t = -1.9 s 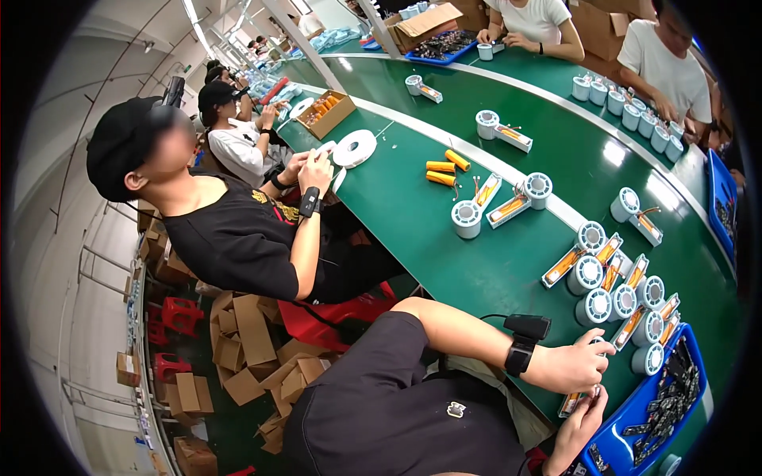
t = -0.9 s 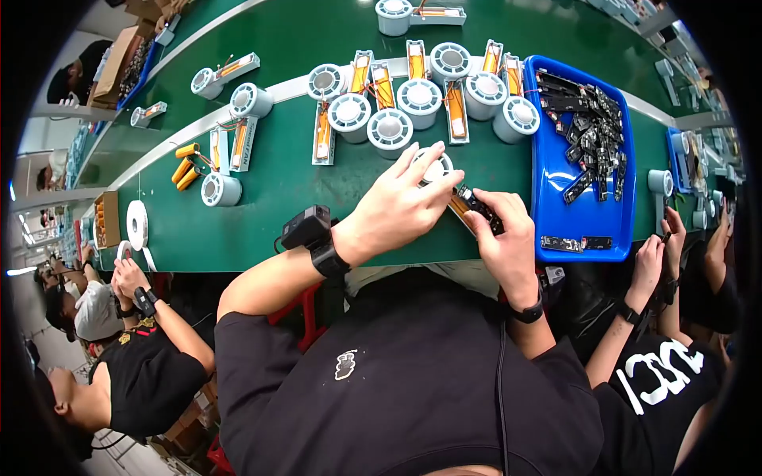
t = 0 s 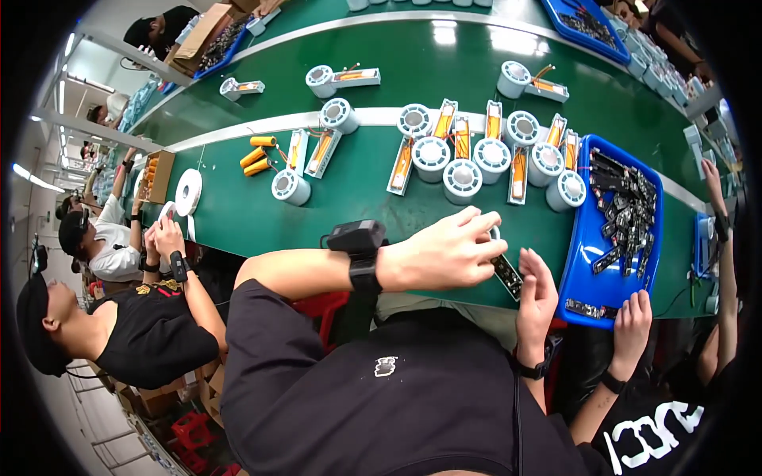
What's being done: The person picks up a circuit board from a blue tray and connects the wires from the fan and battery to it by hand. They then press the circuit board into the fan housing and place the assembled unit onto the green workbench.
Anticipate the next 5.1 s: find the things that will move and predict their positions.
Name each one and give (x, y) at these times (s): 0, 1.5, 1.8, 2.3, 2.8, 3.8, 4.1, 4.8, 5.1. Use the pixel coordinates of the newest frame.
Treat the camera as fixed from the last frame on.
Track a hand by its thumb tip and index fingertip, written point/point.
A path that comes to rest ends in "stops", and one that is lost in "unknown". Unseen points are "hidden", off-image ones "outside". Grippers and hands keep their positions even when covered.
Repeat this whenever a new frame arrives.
light blue handheld fan housing: (493, 248) (477, 67) (477, 67) hidden hidden hidden hidden hidden hidden
black circuit board: (507, 275) (509, 62) hidden hidden hidden hidden hidden hidden hidden
light blue handheld fan housing: (527, 83) (504, 229) (497, 228) stops
black circuit board: hidden hidden (534, 258) (484, 247) (480, 248) (477, 253) (472, 251) (477, 253) (480, 255)
left hand: (481, 256)/(486, 250) (480, 240)/(506, 233) (475, 271)/(500, 239) (475, 256)/(487, 235) (477, 255)/(489, 239) (475, 267)/(485, 242) (475, 262)/(484, 238) (472, 261)/(484, 240) (475, 266)/(482, 246)
right hand: (523, 272)/(521, 255) (602, 184)/(601, 179) (545, 251)/(549, 246) (493, 250)/(496, 241) (491, 247)/(492, 243) (495, 253)/(495, 242) (497, 252)/(490, 240) (496, 255)/(491, 246) (487, 262)/(487, 252)

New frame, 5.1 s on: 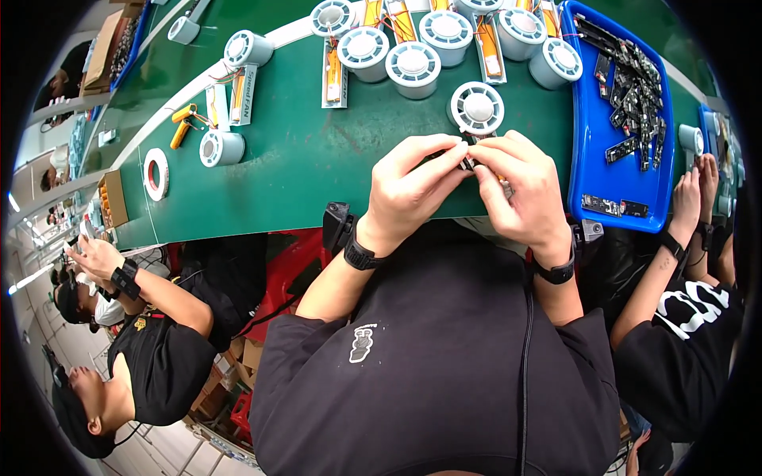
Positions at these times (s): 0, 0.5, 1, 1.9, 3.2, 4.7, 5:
light blue handheld fan housing: (479, 121) (479, 121) (479, 121) (479, 121) (479, 121) (487, 134) (484, 136)
black circuit board: (466, 158) (455, 167) (436, 123) (443, 129) (460, 164) (508, 150) (506, 154)
left hand: (462, 173)/(465, 147) (445, 170)/(454, 147) (451, 164)/(459, 138) (456, 175)/(469, 155) (455, 172)/(463, 143) (479, 151)/(484, 140) (463, 155)/(474, 140)
right hand: (476, 165)/(473, 153) (470, 139)/(470, 124) (477, 155)/(477, 144) (480, 167)/(478, 121) (471, 197)/(477, 186) (513, 168)/(509, 134) (510, 172)/(508, 137)

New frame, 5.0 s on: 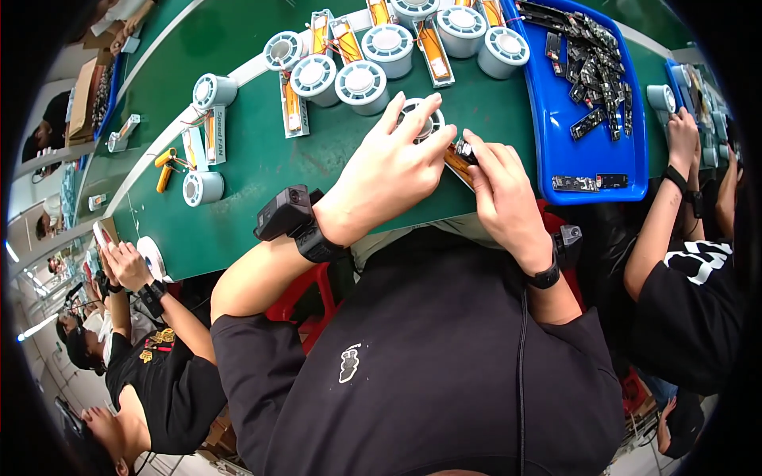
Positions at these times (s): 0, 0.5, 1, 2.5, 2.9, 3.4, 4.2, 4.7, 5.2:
light blue handheld fan housing: (438, 139) (434, 133) (440, 147) (268, 9) hidden hidden hidden hidden hidden
light blue handheld fan housing: (287, 75) (287, 75) (287, 75) (419, 155) (427, 150) stops
black circuit board: hidden hidden hidden (579, 161) (374, 190) (394, 185) (409, 169) (410, 172) (414, 174)
left hand: (425, 162)/(433, 145) (424, 163)/(431, 150) (423, 164)/(421, 161) (422, 165)/(411, 131) (384, 201)/(381, 169) (414, 182)/(422, 154) (416, 180)/(416, 141) (419, 183)/(420, 158) (419, 188)/(420, 162)
right hand: (476, 169)/(467, 135) (465, 167)/(461, 139) (478, 166)/(471, 147) (563, 170)/(572, 156) (441, 188)/(430, 168) (462, 177)/(446, 159) (435, 165)/(427, 154) (428, 165)/(426, 158) (427, 168)/(430, 164)

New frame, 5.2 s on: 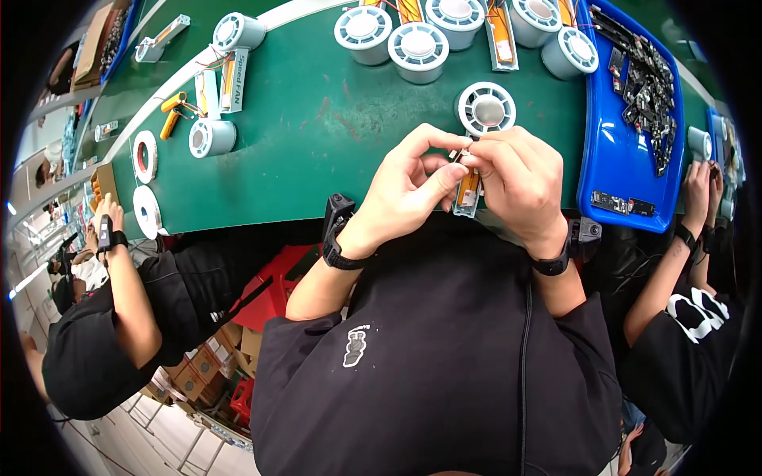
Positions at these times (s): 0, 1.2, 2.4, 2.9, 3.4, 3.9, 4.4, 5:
black circuit board: (457, 156) (464, 162) (436, 132) (433, 133) (436, 148) (439, 153) (451, 162) (465, 173)
left hand: (460, 172)/(465, 144) (469, 176)/(470, 159) (441, 146)/(429, 110) (439, 147)/(429, 114) (445, 163)/(455, 129) (445, 168)/(456, 137) (457, 180)/(466, 148) (460, 180)/(468, 157)
right hand: (472, 152)/(479, 149) (474, 161)/(497, 153) (479, 178)/(501, 173) (467, 194)/(479, 180) (478, 153)/(477, 129) (487, 165)/(478, 152) (479, 161)/(473, 151) (477, 169)/(472, 159)

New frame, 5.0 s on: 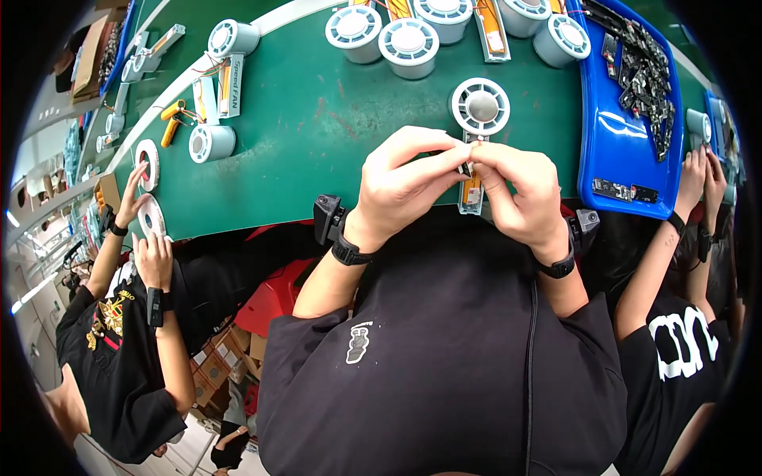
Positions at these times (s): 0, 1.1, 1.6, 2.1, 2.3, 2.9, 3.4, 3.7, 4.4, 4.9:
light blue handheld fan housing: (477, 133) (477, 133) (477, 133) (477, 133) (477, 133) (477, 133) (477, 133) (479, 144) (488, 117) (483, 122)
black circuit board: (463, 167) (435, 115) (437, 108) (425, 122) (426, 122) (432, 119) (521, 181) (519, 169) (514, 142) (511, 141)
left hand: (458, 174)/(465, 150) (451, 169)/(467, 145) (457, 165)/(473, 144) (453, 165)/(465, 149) (454, 164)/(466, 150) (469, 162)/(479, 144) (513, 165)/(515, 132) (504, 143)/(507, 139) (483, 143)/(483, 131) (477, 145)/(482, 133)
right hand: (475, 162)/(469, 151) (477, 159)/(470, 151) (480, 163)/(466, 150) (479, 177)/(459, 153) (482, 175)/(462, 147) (492, 166)/(470, 149) (498, 185)/(504, 177) (525, 172)/(535, 169) (516, 158)/(511, 133) (514, 151)/(516, 129)

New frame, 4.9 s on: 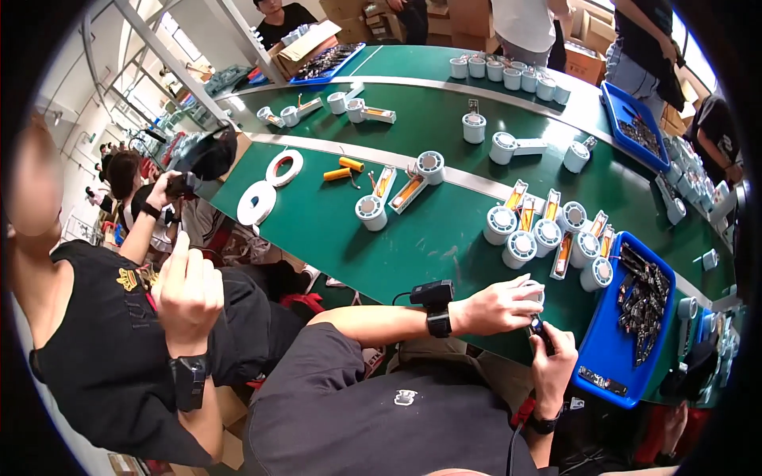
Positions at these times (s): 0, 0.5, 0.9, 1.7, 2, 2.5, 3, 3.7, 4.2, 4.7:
black circuit board: (539, 331) (538, 339) (535, 339) (543, 345) (545, 348) (544, 348) (541, 351) (537, 347) (542, 342) (546, 343)
left hand: (520, 324)/(527, 317) (522, 329)/(526, 322) (522, 333)/(526, 322) (531, 331)/(536, 322) (531, 332)/(533, 323) (531, 335)/(530, 325) (532, 336)/(532, 327) (524, 336)/(526, 325) (522, 335)/(528, 324) (528, 332)/(543, 315)

